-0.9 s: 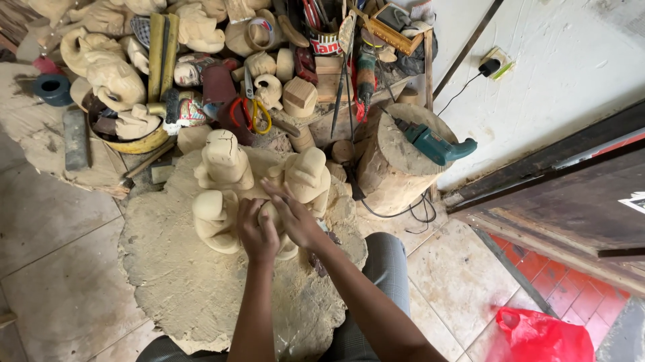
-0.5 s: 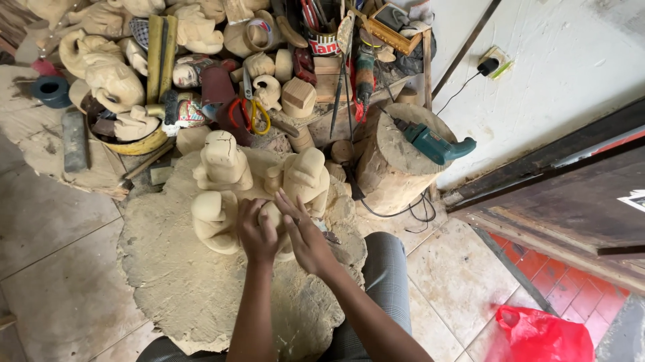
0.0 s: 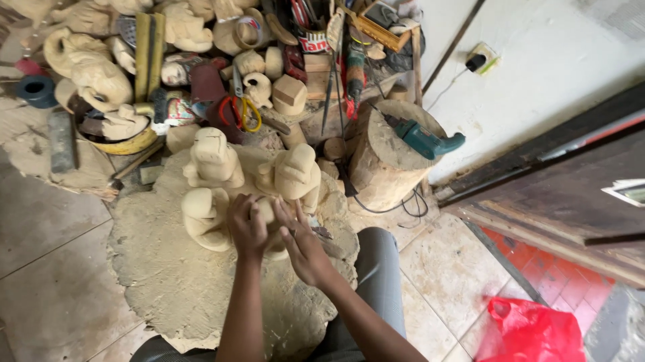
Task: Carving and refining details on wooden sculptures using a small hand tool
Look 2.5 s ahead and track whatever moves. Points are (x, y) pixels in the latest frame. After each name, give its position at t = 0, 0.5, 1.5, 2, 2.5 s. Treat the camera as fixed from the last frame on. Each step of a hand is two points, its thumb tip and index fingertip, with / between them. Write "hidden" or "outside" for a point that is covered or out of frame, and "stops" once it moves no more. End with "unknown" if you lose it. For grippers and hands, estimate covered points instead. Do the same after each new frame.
pale carved wooden figurine: (270, 223) (266, 246) (266, 245) (261, 241) (262, 235)
dark brown sandpaper piece: hidden (315, 246) (268, 213) (267, 211) (266, 202)
left hand: (257, 204)/(266, 201) (259, 208)/(269, 214) (251, 217)/(259, 215) stops
right hand: (282, 228)/(274, 202) (322, 225)/(306, 220) (266, 214)/(271, 216) (258, 205)/(248, 201) (263, 207)/(254, 196)

